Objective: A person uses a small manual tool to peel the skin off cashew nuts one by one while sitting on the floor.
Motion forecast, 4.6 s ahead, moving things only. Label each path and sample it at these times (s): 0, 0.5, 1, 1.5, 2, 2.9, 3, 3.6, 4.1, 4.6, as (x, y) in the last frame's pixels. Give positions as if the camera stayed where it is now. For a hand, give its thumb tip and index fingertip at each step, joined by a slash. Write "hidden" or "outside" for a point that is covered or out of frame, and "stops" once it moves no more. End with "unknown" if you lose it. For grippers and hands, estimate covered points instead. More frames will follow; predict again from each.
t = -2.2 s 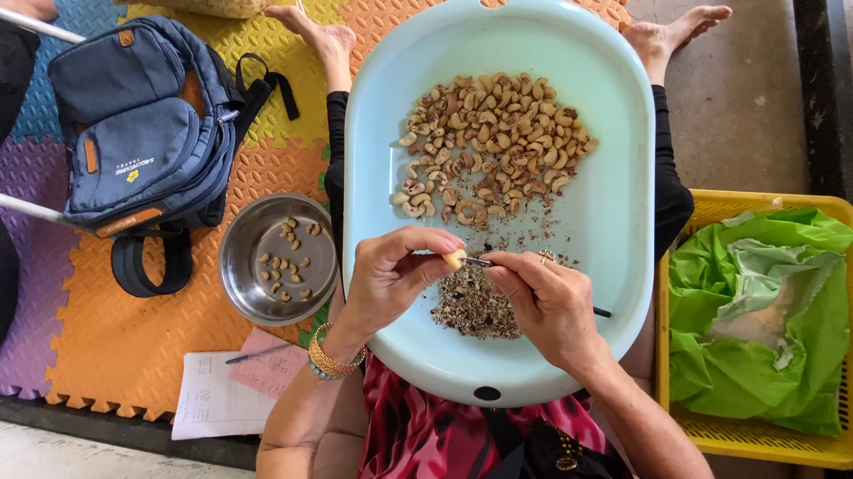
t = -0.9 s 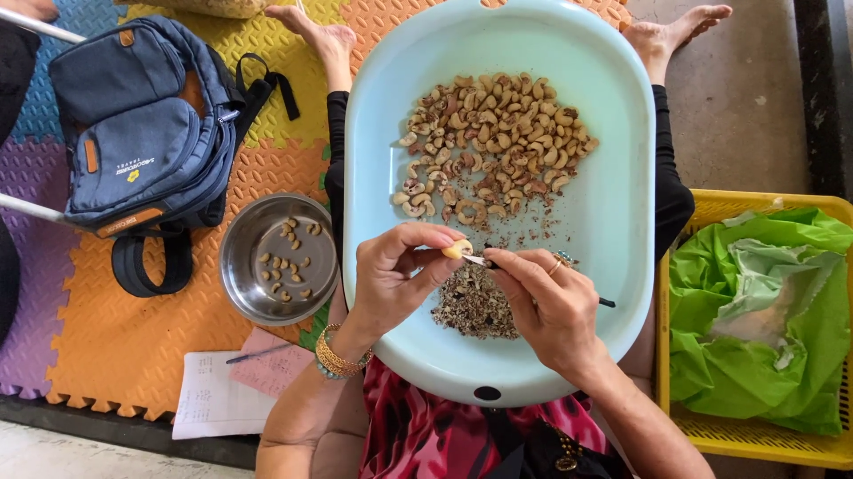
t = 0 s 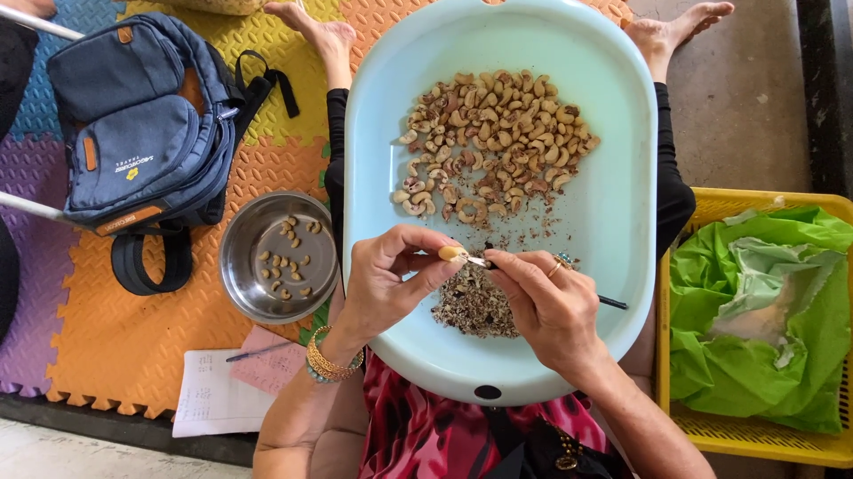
small black-handled peeling knife: (538, 279) (543, 274) (534, 282) (538, 282) (535, 278) (533, 284) (536, 283) (544, 256) (542, 249) (509, 301)
cashew nut: (452, 253) (453, 258) (455, 252) (451, 252) (455, 251) (458, 255) (456, 255) (327, 223) (341, 264) (423, 284)
left hand: (456, 268)/(448, 250) (450, 268)/(448, 246) (452, 265)/(450, 241) (452, 268)/(444, 244) (455, 262)/(445, 241) (453, 266)/(453, 244) (453, 267)/(454, 245) (329, 230)/(320, 215) (328, 266)/(333, 242) (425, 314)/(428, 265)
right hand: (497, 266)/(488, 255) (512, 257)/(500, 246) (499, 271)/(490, 258) (501, 266)/(493, 253) (508, 263)/(495, 253) (500, 268)/(486, 260) (499, 270)/(485, 260) (551, 253)/(533, 243) (553, 253)/(535, 243) (475, 300)/(465, 283)

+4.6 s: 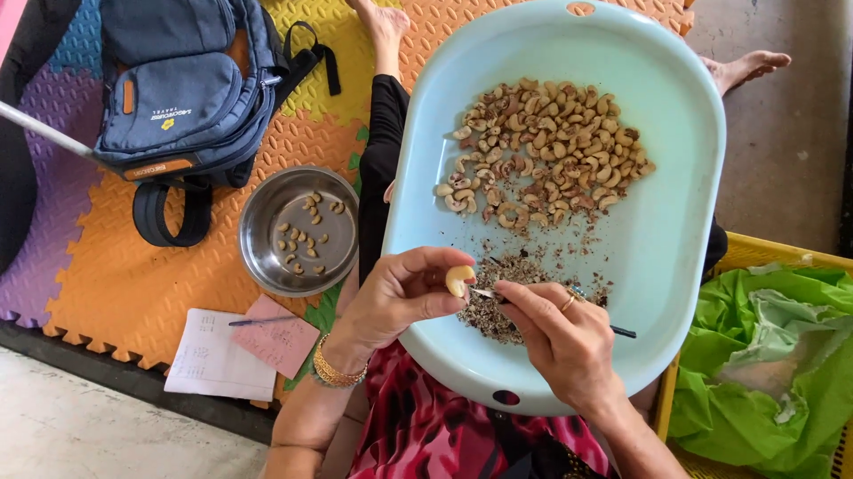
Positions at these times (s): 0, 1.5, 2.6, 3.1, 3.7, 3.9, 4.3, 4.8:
small black-handled peeling knife: (544, 310) (589, 301) (695, 322) (707, 273) (662, 261) (734, 286) (727, 289) (726, 289)
cashew nut: (458, 279) (321, 211) hidden hidden hidden hidden hidden hidden
cashew nut: hidden hidden hidden (654, 191) (623, 244) hidden hidden hidden
left hand: (456, 309)/(467, 261) (309, 213)/(321, 208) (606, 160)/(606, 161) (652, 193)/(652, 183) (609, 254)/(623, 235) (581, 194)/(589, 180) (611, 177)/(618, 172) (631, 167)/(639, 159)
right hand: (506, 304)/(502, 285) (590, 302)/(589, 286) (700, 318)/(697, 293) (685, 267)/(696, 241) (628, 260)/(635, 245) (730, 257)/(727, 238) (722, 262)/(721, 242) (721, 261)/(720, 242)

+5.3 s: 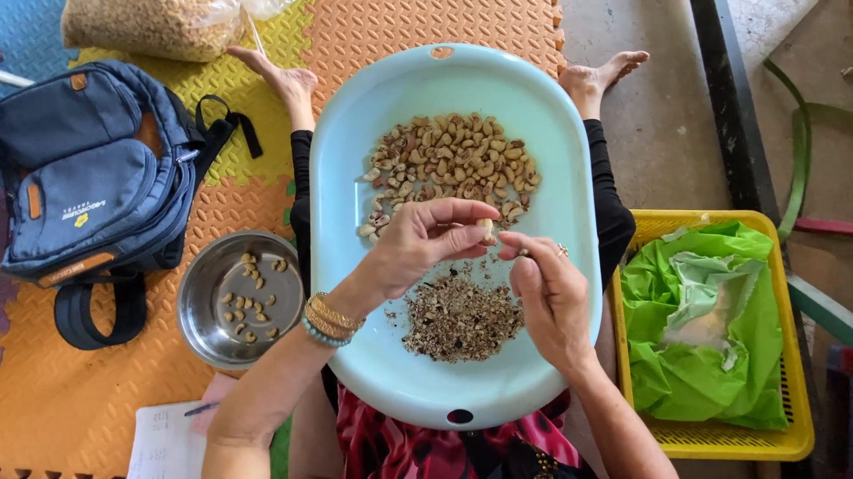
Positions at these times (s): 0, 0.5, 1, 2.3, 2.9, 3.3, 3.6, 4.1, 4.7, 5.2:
small black-handled peeling knife: (524, 255) (507, 271) (507, 261) (507, 288) (503, 292) (501, 296) (502, 298) (498, 300) stops
cashew nut: (486, 230) (475, 244) (478, 258) (455, 254) (448, 265) (446, 263) (444, 265) (442, 270) (437, 272) (436, 277)
left hand: (478, 232)/(492, 217) (475, 261)/(476, 232) (474, 263)/(470, 244) (451, 277)/(443, 259) (440, 287)/(431, 270) (438, 286)/(430, 269) (437, 288)/(429, 271) (435, 291)/(427, 275) (435, 294)/(426, 279) (430, 295)/(423, 280)
right hand: (521, 257)/(501, 235) (497, 266)/(484, 245) (489, 270)/(484, 252) (485, 275)/(472, 254) (483, 282)/(468, 262) (481, 284)/(464, 266) (477, 284)/(462, 266) (475, 289)/(460, 273) stops

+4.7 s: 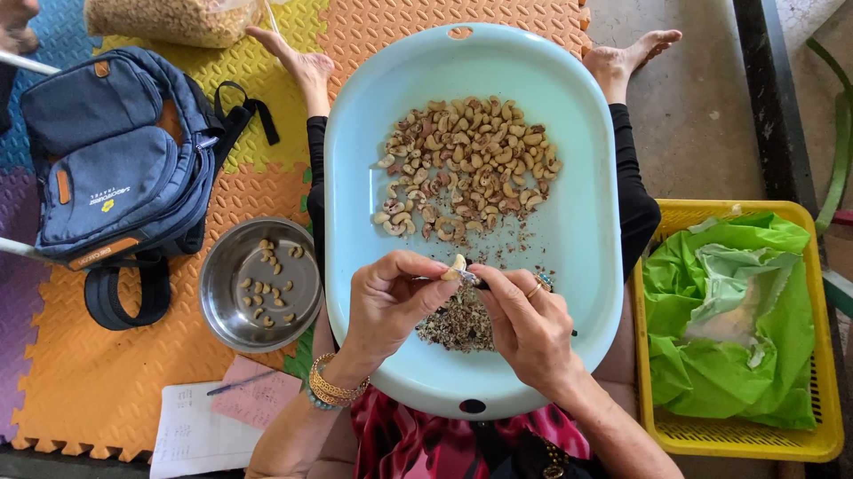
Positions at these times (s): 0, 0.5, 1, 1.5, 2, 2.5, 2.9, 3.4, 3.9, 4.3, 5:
small black-handled peeling knife: (514, 301) (514, 300) (511, 287) (508, 269) (512, 262) (561, 286) (588, 274) (582, 279) (562, 289) (521, 269) (513, 271)
cashew nut: (454, 267) (453, 272) (454, 280) (473, 279) (455, 267) (310, 247) hidden hidden hidden hidden hidden
cashew nut: hidden hidden hidden hidden hidden hidden hidden hidden hidden (489, 253) (488, 271)
left hand: (452, 289)/(442, 274) (446, 291)/(440, 275) (445, 296)/(441, 278) (464, 290)/(467, 267) (441, 274)/(454, 255) (307, 262)/(297, 233) (275, 236)/(248, 220) (453, 223)/(463, 223) (487, 229)/(490, 226) (481, 260)/(499, 244) (480, 287)/(503, 247)
right hand: (488, 286)/(474, 270) (494, 290)/(477, 273) (495, 278)/(480, 266) (486, 277)/(480, 279) (516, 260)/(486, 265) (572, 253)/(544, 245) (608, 251)/(579, 242) (602, 257)/(574, 247) (572, 253)/(549, 243) (494, 273)/(499, 256) (493, 281)/(486, 278)

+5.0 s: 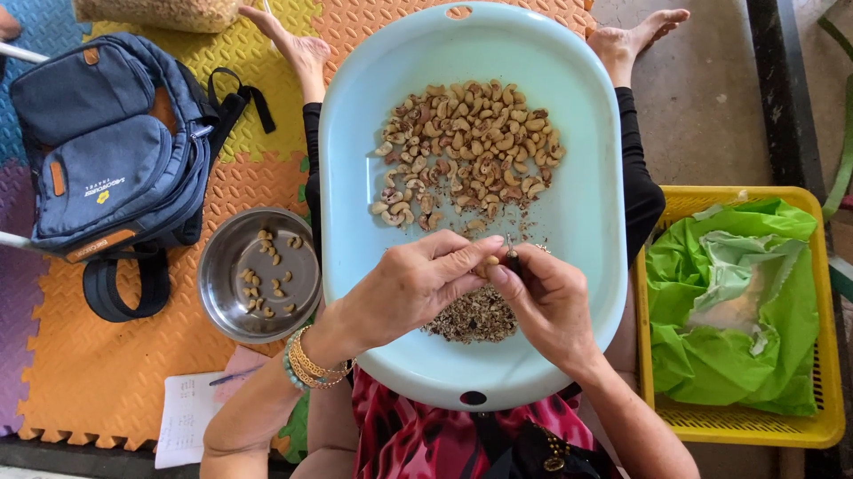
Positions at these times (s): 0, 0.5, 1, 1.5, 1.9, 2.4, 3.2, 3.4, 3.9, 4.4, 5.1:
small black-handled peeling knife: (514, 263) (510, 266) (493, 290) (490, 294) (490, 295) (511, 293) (521, 288) (508, 285) stops
cashew nut: (488, 263) (471, 268) (451, 264) (450, 269) (449, 269) (448, 273) (444, 275) (442, 273) stops
left hand: (479, 280)/(503, 239) (469, 281)/(484, 247) (444, 277)/(461, 245) (443, 282)/(457, 251) (443, 285)/(456, 254) (447, 289)/(455, 254) (440, 289)/(449, 259) (438, 284)/(449, 253) stops
right hand: (494, 273)/(486, 271) (493, 272)/(479, 272) (477, 285)/(464, 274) (477, 288)/(461, 284) (477, 288)/(459, 288) (472, 284)/(460, 275) (481, 278)/(472, 262) stops

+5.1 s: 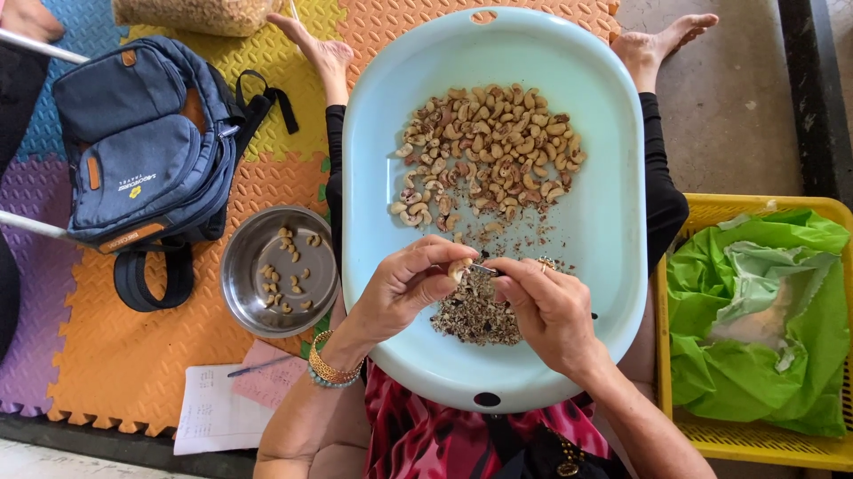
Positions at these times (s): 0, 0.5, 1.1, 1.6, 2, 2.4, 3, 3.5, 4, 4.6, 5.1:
small black-handled peeling knife: (528, 289) (519, 292) (533, 294) (534, 295) (537, 296) (533, 299) (537, 292) (534, 296) (534, 296) (538, 296) (546, 291)
cashew nut: (457, 270) (463, 271) (464, 273) (462, 278) (460, 282) (461, 280) (460, 288) (457, 275) stops
left hand: (455, 283)/(470, 252) (461, 282)/(475, 252) (467, 288)/(472, 255) (463, 297)/(468, 263) (465, 306)/(466, 270) (465, 303)/(466, 267) (465, 312)/(464, 277) (461, 299)/(458, 265) stops
right hand: (502, 275)/(485, 266) (500, 281)/(480, 278) (491, 286)/(480, 272) (487, 286)/(478, 274) (493, 288)/(481, 274) (487, 292)/(479, 281) (491, 281)/(481, 269) (487, 287)/(478, 275) (487, 287)/(478, 277) (490, 285)/(480, 271) (503, 278)/(493, 261)

